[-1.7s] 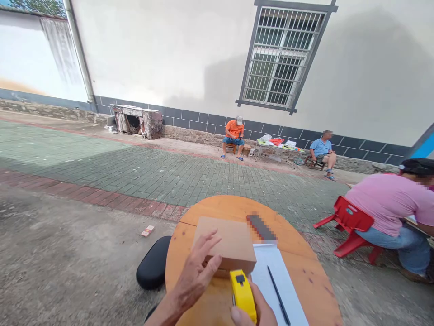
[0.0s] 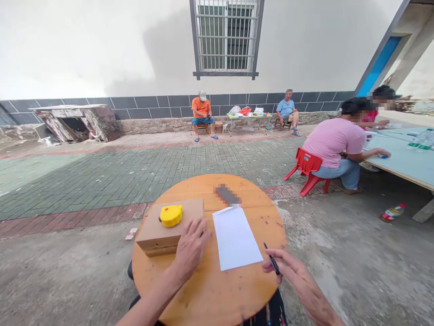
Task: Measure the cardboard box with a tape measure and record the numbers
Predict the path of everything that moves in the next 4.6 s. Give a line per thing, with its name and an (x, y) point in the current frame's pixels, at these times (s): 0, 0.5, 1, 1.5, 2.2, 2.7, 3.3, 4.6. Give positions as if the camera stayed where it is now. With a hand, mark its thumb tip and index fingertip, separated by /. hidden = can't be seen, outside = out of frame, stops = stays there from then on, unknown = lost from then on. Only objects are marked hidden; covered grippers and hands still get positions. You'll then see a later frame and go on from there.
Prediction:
black pen: (272, 259) (263, 246) (264, 240) (256, 246) (242, 247) stops
left hand: (203, 236)/(209, 234) (233, 285)/(232, 267) (232, 286)/(229, 269) (230, 283)/(228, 268) (228, 283)/(233, 266) (229, 284)/(233, 266) (232, 286)/(234, 267) (232, 281)/(233, 264)
right hand: (273, 260)/(266, 255) (261, 252)/(255, 242) (261, 247)/(258, 240) (249, 244)/(246, 244) (232, 245)/(232, 250) stops

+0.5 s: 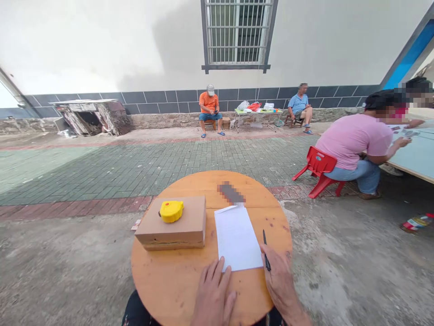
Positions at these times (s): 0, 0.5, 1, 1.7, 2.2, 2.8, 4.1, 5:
black pen: (267, 251) (268, 244) (258, 251) (243, 250) stops
right hand: (263, 257)/(258, 245) (264, 252)/(261, 243) (251, 247)/(248, 247) (233, 247)/(232, 252) stops

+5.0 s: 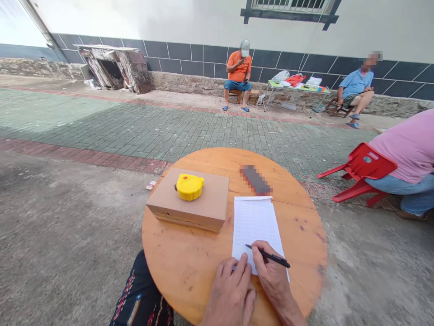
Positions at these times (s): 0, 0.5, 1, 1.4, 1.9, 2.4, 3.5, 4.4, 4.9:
black pen: (268, 255) (272, 255) (271, 255) (270, 254) (270, 255) (273, 255) (279, 256) (274, 254) (274, 255)
right hand: (255, 246)/(251, 251) (258, 245)/(254, 250) (257, 245)/(254, 251) (256, 246)/(253, 251) (256, 246)/(253, 252) (259, 246)/(256, 251) (263, 246)/(260, 250) (260, 245)/(257, 250) (259, 246)/(257, 251)

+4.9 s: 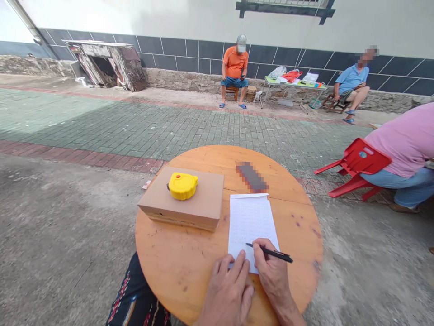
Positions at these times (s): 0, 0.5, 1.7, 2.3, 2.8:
black pen: (269, 252) (279, 253) (256, 255) (256, 255) hidden
left hand: (249, 283)/(250, 263) (248, 284)/(250, 264) (244, 284)/(250, 276) (136, 216)/(138, 200) (152, 195)/(156, 183)
right hand: (255, 243)/(253, 248) (261, 243)/(259, 247) (284, 251)/(275, 237) (252, 233)/(251, 220) (171, 195)/(182, 180)

